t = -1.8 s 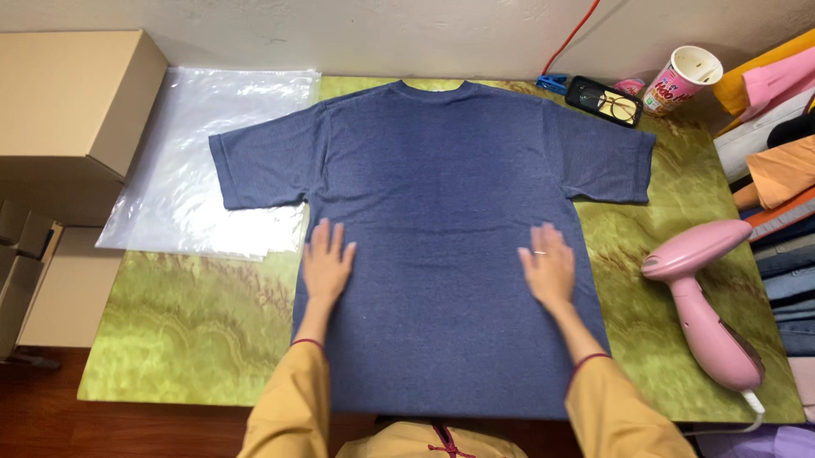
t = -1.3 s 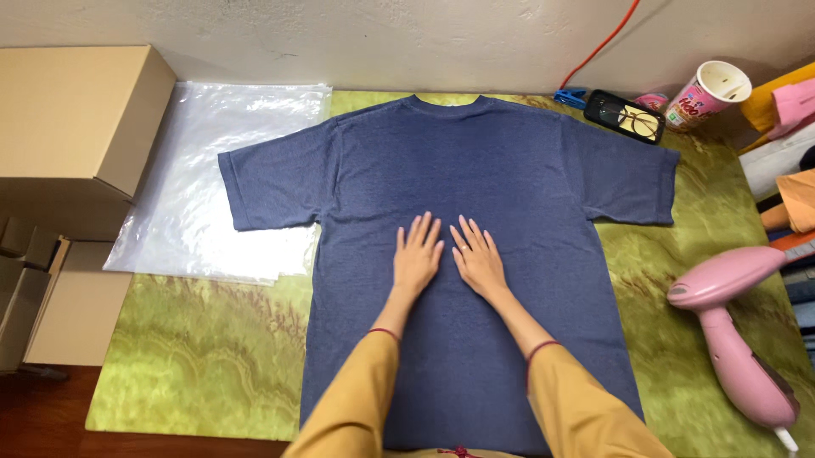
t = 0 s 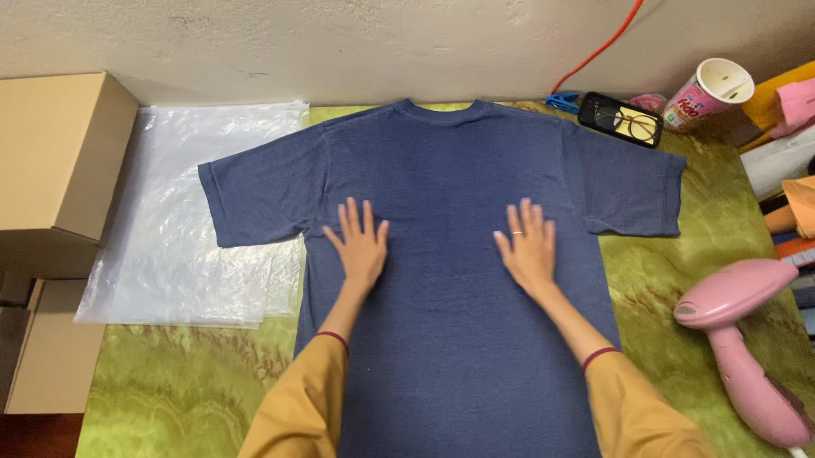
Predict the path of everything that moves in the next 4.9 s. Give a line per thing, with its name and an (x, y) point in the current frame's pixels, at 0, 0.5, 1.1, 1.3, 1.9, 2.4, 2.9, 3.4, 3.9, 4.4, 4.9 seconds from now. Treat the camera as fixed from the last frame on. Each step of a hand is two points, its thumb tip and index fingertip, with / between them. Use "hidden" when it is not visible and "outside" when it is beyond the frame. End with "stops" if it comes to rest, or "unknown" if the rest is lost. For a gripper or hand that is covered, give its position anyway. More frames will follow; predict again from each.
left hand: (385, 223)/(368, 202) (355, 229)/(337, 214) (348, 314)/(332, 291) (355, 333)/(338, 309) (319, 411)/(298, 389) (400, 423)/(384, 394) (328, 437)/(310, 412) (330, 437)/(311, 411) (340, 427)/(322, 406) (378, 354)/(368, 327) (371, 315)/(358, 290)
right hand: (496, 235)/(509, 209) (565, 261)/(582, 240) (576, 313)/(592, 289) (583, 332)/(599, 306) (640, 402)/(658, 376) (528, 441)/(531, 408) (626, 449)/(643, 421) (644, 451)/(655, 417) (589, 426)/(605, 395) (517, 366)/(519, 334) (544, 327)/(555, 299)

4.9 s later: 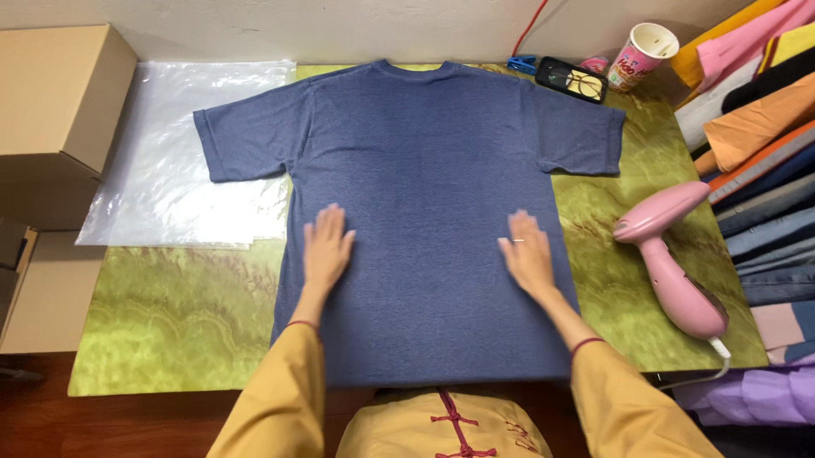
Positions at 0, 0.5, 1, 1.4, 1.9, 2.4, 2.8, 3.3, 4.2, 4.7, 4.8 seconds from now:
pink handheld garment steamer: (661, 263) (661, 263) (665, 265) (659, 283) (659, 374) (719, 423) (712, 412) (657, 369) (579, 257) (563, 211) (570, 218)
left hand: (352, 232)/(341, 210) (319, 216)/(300, 201) (353, 247)/(348, 233) (393, 317)/(391, 304) (554, 372)/(524, 308) (562, 395)/(527, 317) (565, 394)/(528, 317) (553, 341)/(517, 282) (507, 258)/(482, 218) (492, 225)/(468, 189) (490, 215)/(467, 181)
right hand: (502, 239)/(511, 216) (552, 245)/(568, 225) (641, 279)/(674, 258) (643, 297)/(670, 277) (654, 400)/(648, 343) (721, 457)/(680, 409) (714, 443)/(674, 395) (648, 385)/(629, 338) (562, 258)/(566, 231) (545, 207)/(548, 186) (551, 216)/(551, 195)

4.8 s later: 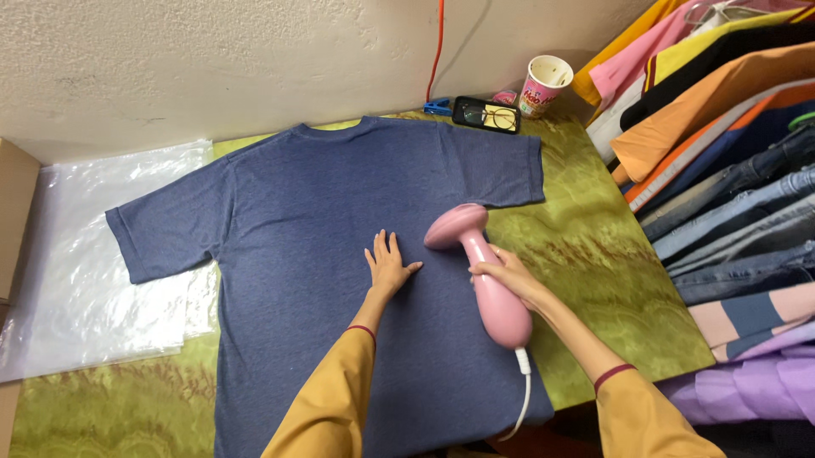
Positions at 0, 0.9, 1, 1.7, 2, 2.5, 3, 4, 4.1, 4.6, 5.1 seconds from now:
pink handheld garment steamer: (485, 270) (460, 212) (466, 217) (533, 277) (595, 286) (503, 243) (455, 216) (429, 156) (424, 148) (415, 160) (415, 139)
left hand: (421, 267)/(393, 235) (415, 238)/(386, 207) (415, 237)/(386, 205) (406, 240)/(379, 218) (413, 250)/(383, 229) (397, 231)/(374, 213) (396, 230)/(375, 197) (384, 190)/(359, 154) (384, 190)/(359, 154) (384, 191)/(358, 156) (385, 181)/(358, 156)
right hand: (463, 275)/(465, 248) (440, 213)/(446, 192) (443, 219)/(450, 197) (508, 285)/(505, 259) (571, 301)/(561, 268) (483, 254)/(475, 215) (437, 221)/(442, 197) (415, 157)/(421, 143) (409, 148)/(415, 135) (399, 162)/(404, 146) (397, 138)/(405, 127)

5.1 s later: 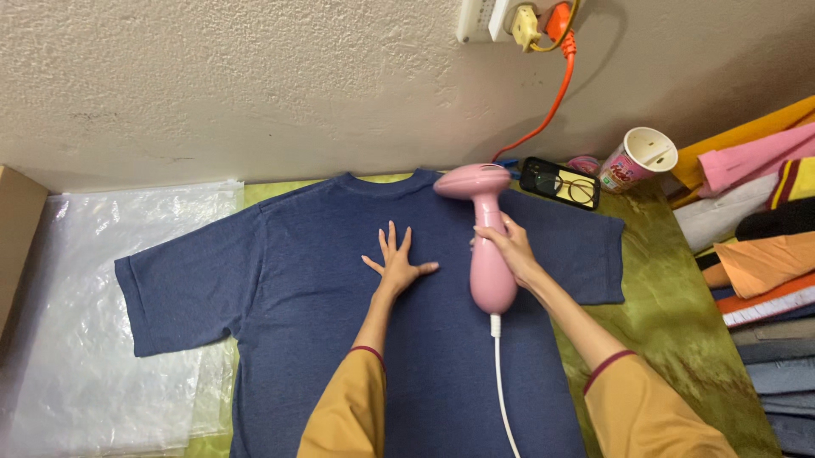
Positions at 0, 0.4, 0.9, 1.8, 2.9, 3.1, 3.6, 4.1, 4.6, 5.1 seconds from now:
pink handheld garment steamer: (489, 235) (602, 316) (612, 328) (594, 271) (663, 331) (656, 324) (646, 336) (653, 322) (650, 294) (669, 282)
left hand: (440, 269)/(409, 230) (480, 290)/(472, 267) (539, 294)/(509, 250) (544, 298)/(522, 250) (544, 299)/(520, 251) (545, 300)/(521, 251) (545, 301)/(520, 251) (569, 299)/(548, 253) (584, 307)/(572, 258) (583, 295)/(568, 258)
right hand: (469, 234)/(476, 214) (579, 320)/(582, 287) (591, 328)/(593, 298) (582, 268)/(587, 245) (646, 335)/(641, 302) (639, 325)/(634, 294) (635, 338)/(627, 304) (640, 320)/(644, 292) (639, 284)/(646, 265) (659, 264)/(663, 252)

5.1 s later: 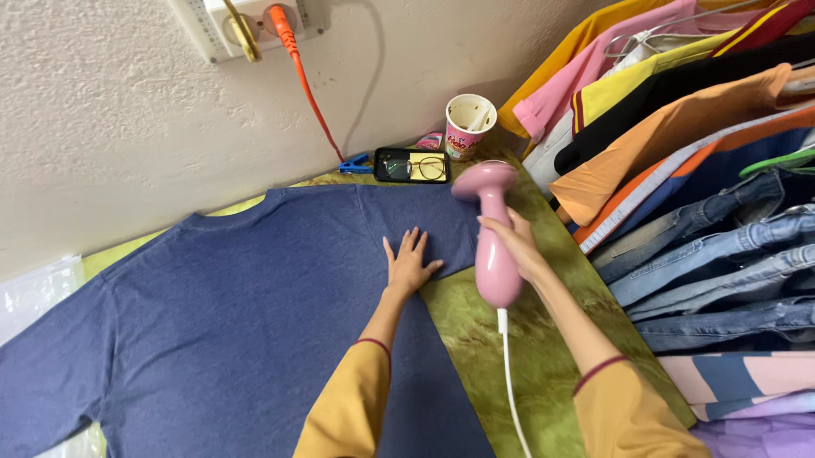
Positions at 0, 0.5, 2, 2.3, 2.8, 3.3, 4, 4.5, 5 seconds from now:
pink handheld garment steamer: (494, 232) (487, 327) outside outside outside outside outside outside (242, 405)
left hand: (443, 264)/(426, 233) (504, 299)/(495, 297) outside outside outside outside (290, 457)/(285, 449) (276, 456)/(271, 446) (249, 379)/(249, 374)
right hand: (475, 218)/(488, 205) (488, 310)/(472, 291) outside outside outside (434, 453)/(431, 431) (408, 439)/(402, 406) (362, 366)/(358, 345) (344, 343)/(341, 319)

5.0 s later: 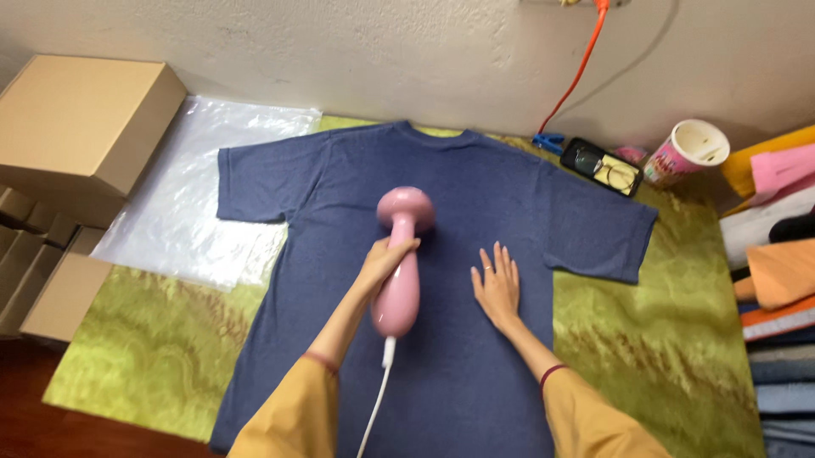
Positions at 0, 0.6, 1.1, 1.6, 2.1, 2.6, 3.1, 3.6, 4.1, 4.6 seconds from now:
pink handheld garment steamer: (401, 257) (410, 214) (435, 187) (427, 195) (371, 254) (358, 286) (377, 306) (364, 369) (352, 419) (332, 452)
left hand: (421, 239)/(411, 242) (428, 200)/(416, 209) (454, 173)/(440, 179) (447, 181)/(433, 187) (389, 239)/(381, 244) (379, 270)/(369, 273) (397, 293)/(386, 289) (387, 356)/(378, 349) (377, 410)/(367, 396) (353, 452)/(346, 436)
right hand: (474, 271)/(482, 251) (463, 244)/(467, 223) (464, 242)/(467, 221) (464, 242)/(468, 221) (464, 244)/(468, 223) (444, 287)/(446, 263) (431, 305)/(435, 281) (428, 329)/(439, 305) (417, 382)/(427, 356) (415, 387)/(422, 358)

